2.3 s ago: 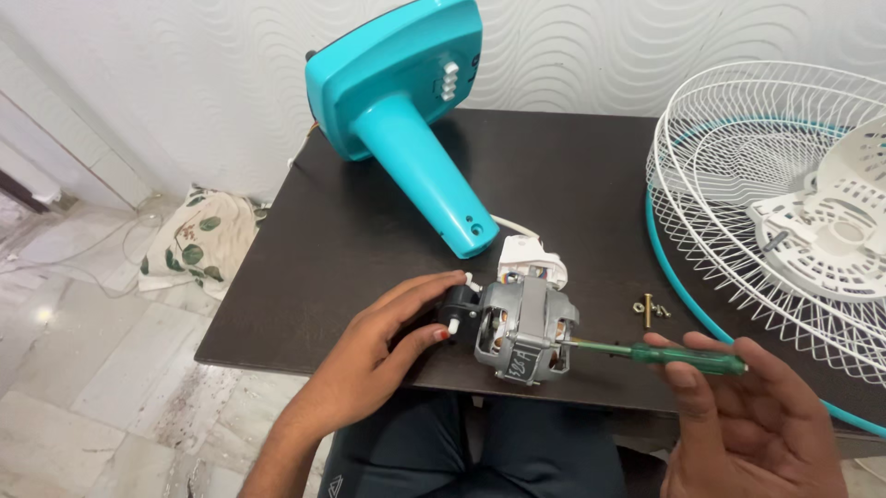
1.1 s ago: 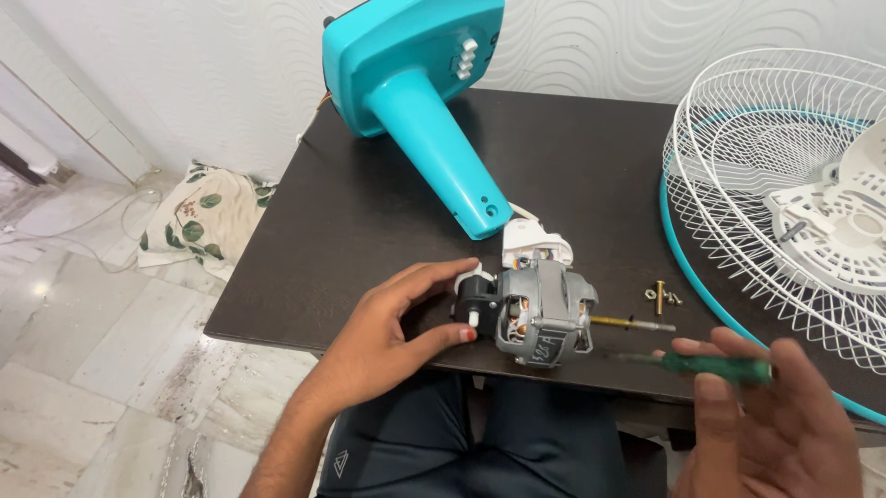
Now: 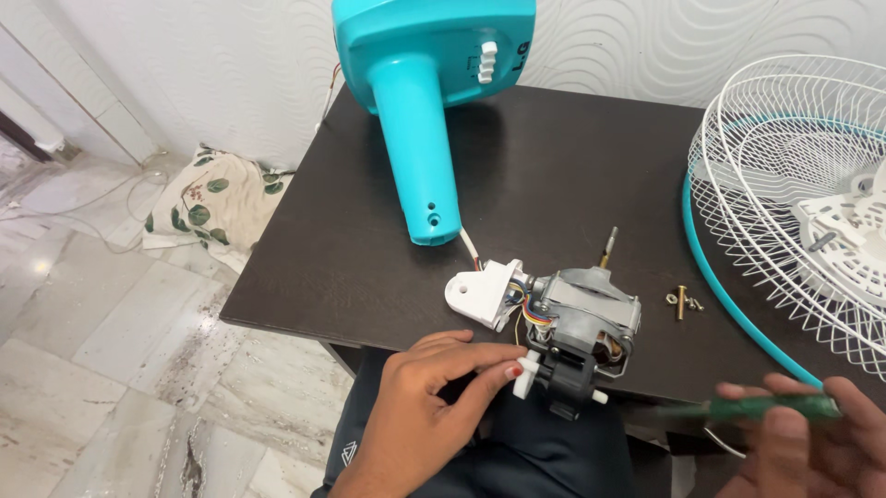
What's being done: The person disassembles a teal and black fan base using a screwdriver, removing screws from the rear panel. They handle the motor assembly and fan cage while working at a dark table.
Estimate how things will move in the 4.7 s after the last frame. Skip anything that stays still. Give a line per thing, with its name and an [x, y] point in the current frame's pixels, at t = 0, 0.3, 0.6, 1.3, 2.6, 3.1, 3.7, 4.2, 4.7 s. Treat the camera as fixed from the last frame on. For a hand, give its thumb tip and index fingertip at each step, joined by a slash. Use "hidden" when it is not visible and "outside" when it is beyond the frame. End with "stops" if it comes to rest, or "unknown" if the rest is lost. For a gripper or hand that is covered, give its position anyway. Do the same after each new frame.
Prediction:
green screwdriver: [748, 409] [697, 456] [664, 457] [713, 403] [659, 342] [609, 361] [559, 404] [617, 412] hidden
fan motor assembly with white bracket: [581, 318] [587, 317] [595, 316] [605, 277] [609, 233] [610, 233] [596, 238] [599, 237] [599, 213]
left hand: [513, 366]/[522, 348] [513, 386]/[526, 355] [531, 396]/[530, 375] [526, 378]/[498, 275] [568, 333]/[522, 243] [545, 313]/[521, 238] [535, 316]/[507, 241] [546, 324]/[505, 252] [531, 275]/[510, 235]
right hand: [789, 409]/[830, 394] [632, 419]/[661, 369] [588, 424]/[625, 388] [647, 380]/[674, 350] [680, 353]/[689, 347] [631, 384]/[637, 363] [587, 419]/[569, 407] [646, 427]/[631, 404] [719, 407]/[699, 392]

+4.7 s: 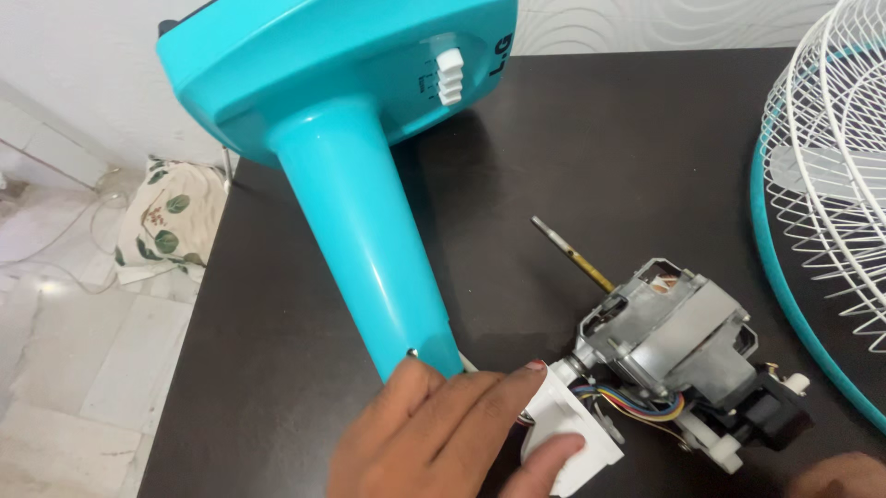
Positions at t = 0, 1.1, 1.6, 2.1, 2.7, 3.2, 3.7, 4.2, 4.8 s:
green screwdriver: hidden hidden [845, 451] [801, 445] [818, 449] [742, 452] [712, 402] [702, 347] [766, 373]
fan motor assembly with white bracket: [671, 336] [680, 401] [641, 381] [629, 369] [647, 349] [669, 343] [670, 308] [655, 277] [665, 251]
teal and black fan base: [336, 97] [336, 97] [336, 97] [343, 109] [343, 126] [330, 144] [294, 157] [264, 204] [351, 265]
left hand: [568, 451]/[526, 379] [574, 311]/[578, 268] [539, 300]/[572, 250] [280, 161]/[155, 6] [282, 174]/[176, 107] [285, 199]/[171, 148] [255, 213]/[135, 169] [251, 271]/[123, 261] [367, 375]/[211, 350]
right hand: [819, 460]/[786, 435] [870, 472]/[813, 453] [865, 414]/[802, 417] [799, 397]/[757, 406] [775, 398]/[752, 386] [713, 433]/[714, 409] [688, 393]/[708, 365] [683, 348]/[691, 327] [715, 344]/[729, 324]

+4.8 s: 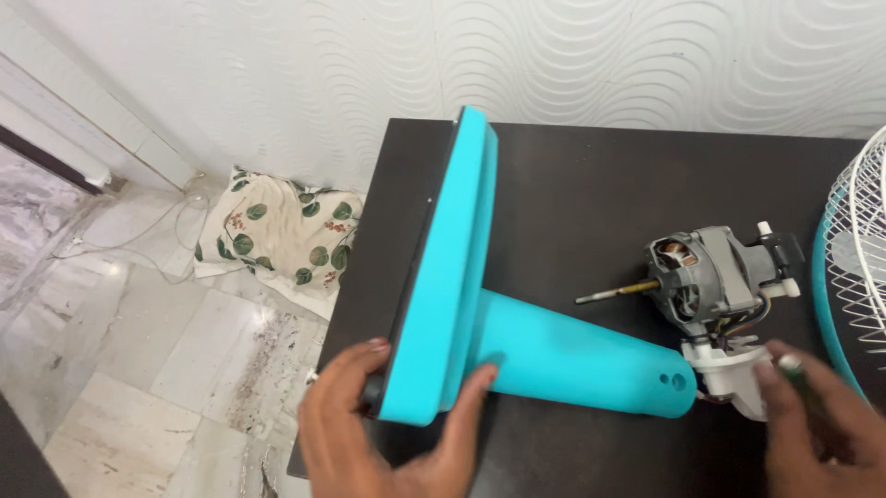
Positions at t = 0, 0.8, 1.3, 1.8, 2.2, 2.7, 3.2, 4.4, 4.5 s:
green screwdriver: [803, 391] [730, 340] outside outside outside [785, 379] [783, 337] [705, 481] [707, 473]
fan motor assembly with white bracket: [707, 279] [695, 234] [681, 232] [681, 232] [681, 232] [687, 236] [680, 220] [684, 272] [684, 272]
teal and black fan base: [450, 284] [432, 289] [386, 288] [391, 284] [417, 285] [432, 278] [485, 300] [566, 311] [568, 305]
long brass bolt: [852, 426] [852, 426] [852, 426] [856, 408] [865, 391] hidden hidden outside outside
left hand: [480, 372]/[377, 347] [403, 401]/[371, 343] [405, 389]/[369, 327] [428, 394]/[363, 338] [436, 429]/[378, 355] [388, 421]/[364, 388] [433, 461]/[398, 449] outside/[456, 449] [400, 433]/[349, 398]
right hand: [756, 364]/[770, 348] [715, 354]/[729, 307] [781, 452]/[805, 453] [830, 441]/[849, 448] [860, 434]/[881, 430] [725, 361]/[770, 321] [737, 332]/[759, 283] [595, 438]/[668, 378] [597, 436]/[669, 372]

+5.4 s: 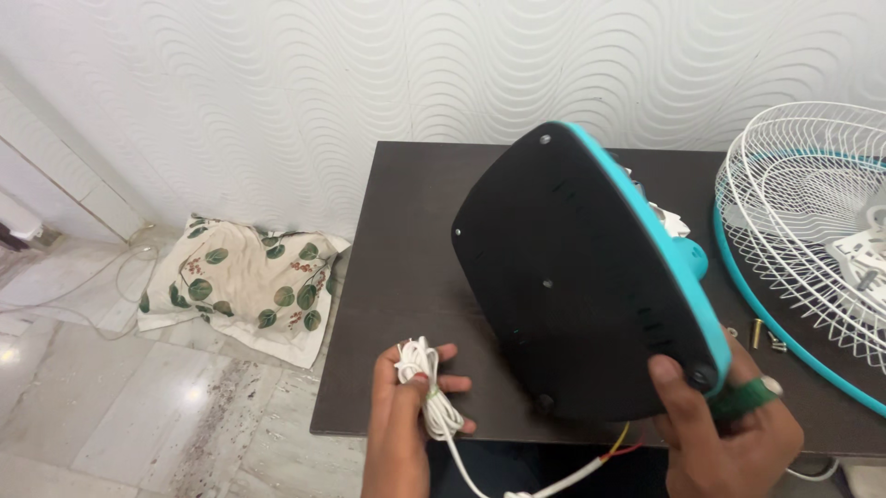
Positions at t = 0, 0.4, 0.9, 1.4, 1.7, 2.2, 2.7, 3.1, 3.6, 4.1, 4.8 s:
green screwdriver: [741, 400] [869, 435] [870, 455] [871, 477] outside [851, 421] [764, 426] [758, 409] [790, 377] [821, 415] [826, 391]
teal and black fan base: [579, 279] [656, 275] [759, 280] [753, 249] [751, 250] [685, 256] [597, 344] [592, 334] [578, 339] stops
bundled white power cord: [426, 387] [490, 361] [585, 409] [585, 384] [562, 337] [562, 110] [504, 241] [496, 251] [456, 235] [459, 250] [477, 259]
left hand: [414, 371]/[427, 337] [550, 366]/[523, 323] [671, 445]/[627, 327] [675, 407]/[603, 290] [647, 347]/[591, 251] [561, 130]/[579, 160] [539, 294]/[548, 248] [535, 303]/[538, 254] [472, 231]/[457, 219] [477, 260]/[460, 220] [508, 215]/[496, 195]
right hand: [661, 360]/[690, 318] [791, 402]/[780, 377] [876, 416]/[814, 381] outside/[807, 369] outside/[783, 372] outside/[805, 389] [685, 403]/[676, 384] [666, 384]/[690, 390] [769, 380]/[749, 354] [866, 398]/[868, 383] outside/[882, 409]

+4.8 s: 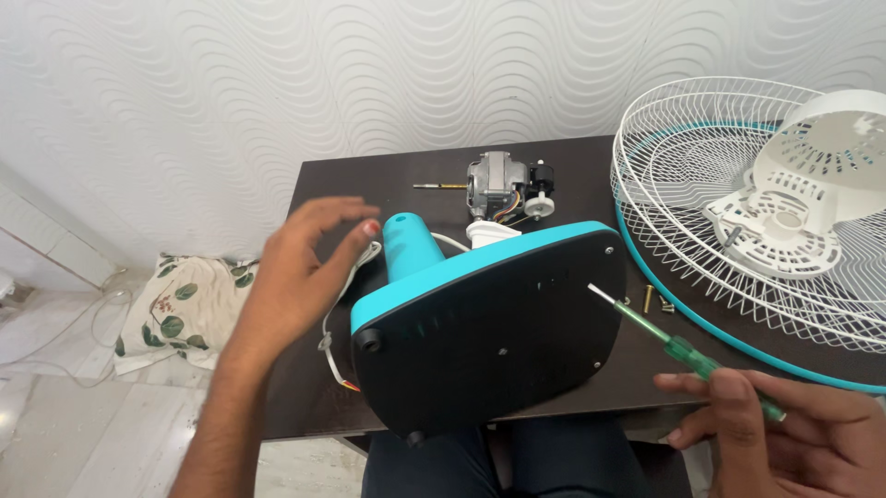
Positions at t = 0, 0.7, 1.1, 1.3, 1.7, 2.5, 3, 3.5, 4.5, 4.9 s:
green screwdriver: [681, 350] [682, 337] [685, 335] [691, 331] [688, 326] [688, 317] [678, 308] [672, 312] [508, 152] [507, 150]
teal and black fan base: [487, 329] [489, 330] [489, 334] [483, 334] [482, 330] [481, 330] [481, 326] [482, 325] [431, 350] [414, 353]
left hand: [374, 225]/[373, 208] [614, 296]/[603, 204] [606, 281]/[607, 213] [590, 280]/[593, 214] [587, 282]/[639, 222] [591, 284]/[637, 225] [579, 278]/[626, 223] [585, 277]/[628, 224] [508, 337]/[499, 269] [488, 342]/[491, 289]
right hand: [725, 359]/[727, 360] [721, 359]/[740, 361] [726, 368]/[733, 340] [727, 364]/[729, 336] [706, 362]/[721, 335] [701, 369]/[717, 333] [702, 357]/[711, 314] [690, 361]/[697, 325] [504, 218]/[536, 172] [514, 208]/[530, 169]

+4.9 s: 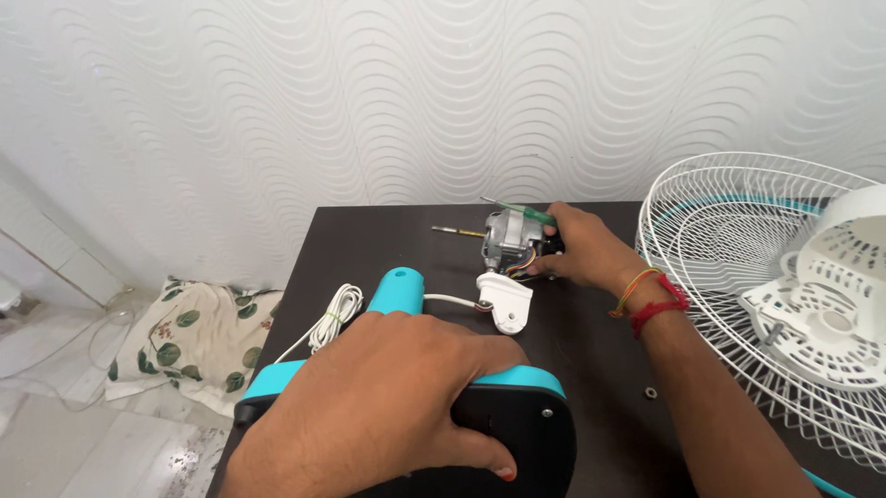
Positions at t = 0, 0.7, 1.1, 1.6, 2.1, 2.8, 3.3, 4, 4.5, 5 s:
green screwdriver: [527, 212] [529, 199] [577, 190] [725, 408] [680, 419] [681, 425] [686, 434] [683, 401] [678, 387] [626, 351]
teal and black fan base: [415, 436] [421, 402] [455, 394] [461, 416] [462, 402] stops
left hand: [506, 475]/[510, 400] [509, 441]/[512, 368] [564, 385]/[526, 318] [595, 396]/[652, 300] [596, 381]/[632, 339] [596, 381]/[626, 344] [608, 383]/[634, 355] [593, 374]/[624, 340] [586, 372]/[621, 332] [589, 380]/[611, 307]
right hand: [531, 273]/[551, 233] [540, 257]/[554, 220] [576, 214]/[603, 210] [736, 419]/[737, 382] [668, 426]/[692, 387] [667, 426]/[683, 382] [664, 423]/[679, 383] [650, 388]/[662, 375] [649, 409]/[661, 366] [635, 355]/[596, 382]

